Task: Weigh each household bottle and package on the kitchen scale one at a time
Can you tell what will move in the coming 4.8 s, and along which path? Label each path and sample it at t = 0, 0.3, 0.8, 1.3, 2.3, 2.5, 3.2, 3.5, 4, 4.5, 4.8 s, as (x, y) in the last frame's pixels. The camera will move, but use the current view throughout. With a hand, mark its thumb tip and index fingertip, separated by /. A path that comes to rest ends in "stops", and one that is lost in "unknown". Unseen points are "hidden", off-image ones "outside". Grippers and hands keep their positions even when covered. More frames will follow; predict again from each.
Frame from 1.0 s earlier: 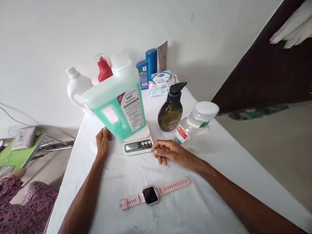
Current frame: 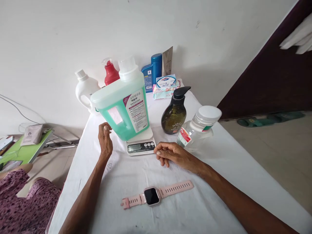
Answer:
large jug of green liquid: (123, 107) (126, 106) (107, 102) (92, 105) (93, 98) stops
dark olive pump bottle: (174, 115) (174, 115) (174, 115) (174, 115) (174, 115) (174, 115) (148, 107) (135, 116) (135, 117) stops
left hand: (105, 126)/(111, 128) (114, 110)/(116, 115) (99, 101)/(94, 114) (85, 106)/(82, 114) (130, 96)/(118, 88) (186, 106)/(177, 98) (154, 85)/(149, 93) (137, 99)/(131, 108) (137, 105)/(132, 107) (110, 120)/(116, 123) (111, 121)/(118, 125)

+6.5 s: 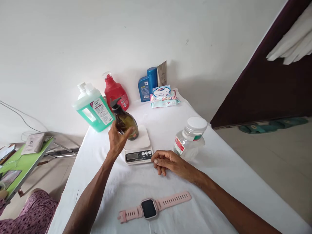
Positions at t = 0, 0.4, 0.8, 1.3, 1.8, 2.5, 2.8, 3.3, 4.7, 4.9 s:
dark olive pump bottle: (125, 122) (116, 109) (116, 105) stops
white and blue soap box: (161, 92) (161, 92) (161, 92) (161, 92) (163, 90) (138, 123) (135, 136) stops
left hand: (133, 126)/(123, 124) (123, 110)/(114, 110) (123, 108)/(114, 108) (140, 99)/(127, 84) (166, 98)/(158, 85) (141, 131)/(134, 120) (137, 144)/(130, 133) (124, 134)/(122, 129) (118, 136)/(118, 134) (130, 142)/(120, 129)

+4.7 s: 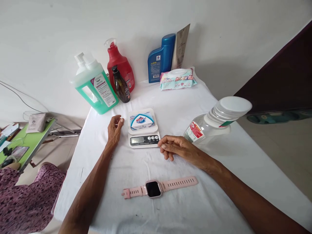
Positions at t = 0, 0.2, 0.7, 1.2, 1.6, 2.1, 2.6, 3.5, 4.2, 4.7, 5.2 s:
white and blue soap box: (142, 122) (142, 122) (138, 119) (103, 117) stops
pack of wet wipes: (177, 79) (177, 79) (177, 79) (177, 79) (177, 79) (182, 76) (175, 86) (141, 114) (138, 117) stops
left hand: (122, 119)/(121, 117) (136, 126)/(125, 111) (139, 125)/(132, 114) (105, 120)/(98, 115) (132, 103)/(125, 90) (181, 86)/(179, 68) (172, 95)/(169, 82) (137, 125)/(132, 111) (115, 115)/(118, 124) (119, 118)/(120, 121) (122, 121)/(121, 120)
right hand: (160, 146)/(159, 149) (160, 146)/(159, 148) (161, 146)/(160, 148) (161, 145)/(159, 148) (164, 142)/(162, 146) (169, 142)/(164, 147) (167, 144)/(163, 147) (163, 146)/(161, 148) stops

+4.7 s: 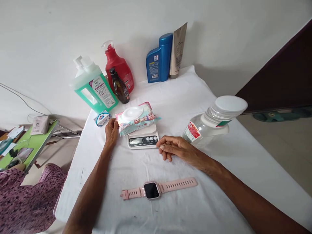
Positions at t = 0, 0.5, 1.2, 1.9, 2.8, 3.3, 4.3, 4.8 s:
pack of wet wipes: (136, 118) (136, 118) (136, 118) (139, 115) (102, 112) (104, 109) (97, 114) (97, 114)
clear bottle with white cap: (210, 123) (210, 123) (210, 123) (210, 123) (210, 123) (210, 123) (183, 96) (127, 107)

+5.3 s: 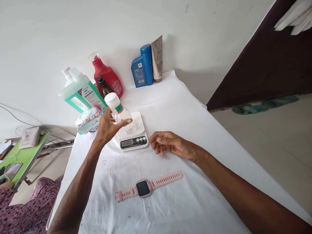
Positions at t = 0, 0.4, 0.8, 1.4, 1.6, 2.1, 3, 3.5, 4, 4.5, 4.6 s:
clear bottle with white cap: (120, 114) (121, 114) (121, 114) (121, 114) (121, 114) (122, 114) (104, 100) (102, 105) (98, 99) stops
left hand: (127, 117)/(120, 112) (102, 121)/(110, 124) (105, 124)/(112, 127) (108, 124)/(113, 127) (108, 124)/(113, 127) (125, 123)/(116, 108) (109, 101)/(102, 99) (108, 101)/(97, 100) (132, 79)/(119, 67) (143, 72)/(134, 60) (142, 73)/(133, 64)
right hand: (156, 138)/(151, 142) (156, 132)/(160, 134) (146, 121)/(150, 121) (147, 116)/(147, 115) (147, 116)/(146, 116) (148, 115)/(146, 116) (150, 114)/(147, 115) stops

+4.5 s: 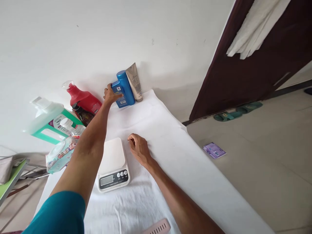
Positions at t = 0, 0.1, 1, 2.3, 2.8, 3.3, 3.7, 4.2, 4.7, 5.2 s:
blue plastic bottle: (123, 90) (123, 91) (107, 111) (94, 142) (94, 142) (94, 142) (96, 142) (70, 153) (59, 165) (53, 167)
left hand: (123, 96)/(113, 85) (122, 97)/(113, 88) (106, 115)/(97, 109) (65, 163)/(81, 154) (74, 165)/(86, 161) (74, 165)/(87, 161) (94, 160)/(85, 145) (71, 165)/(67, 160) (60, 172)/(55, 170) (56, 170)/(15, 175)
right hand: (132, 142)/(128, 143) (132, 142)/(128, 142) (131, 142)/(127, 143) (128, 145)/(126, 145) (128, 146)/(127, 145) (128, 146)/(126, 145) (126, 147)/(126, 146) (126, 147)/(126, 146) (126, 146)/(126, 146) (129, 144)/(127, 144)

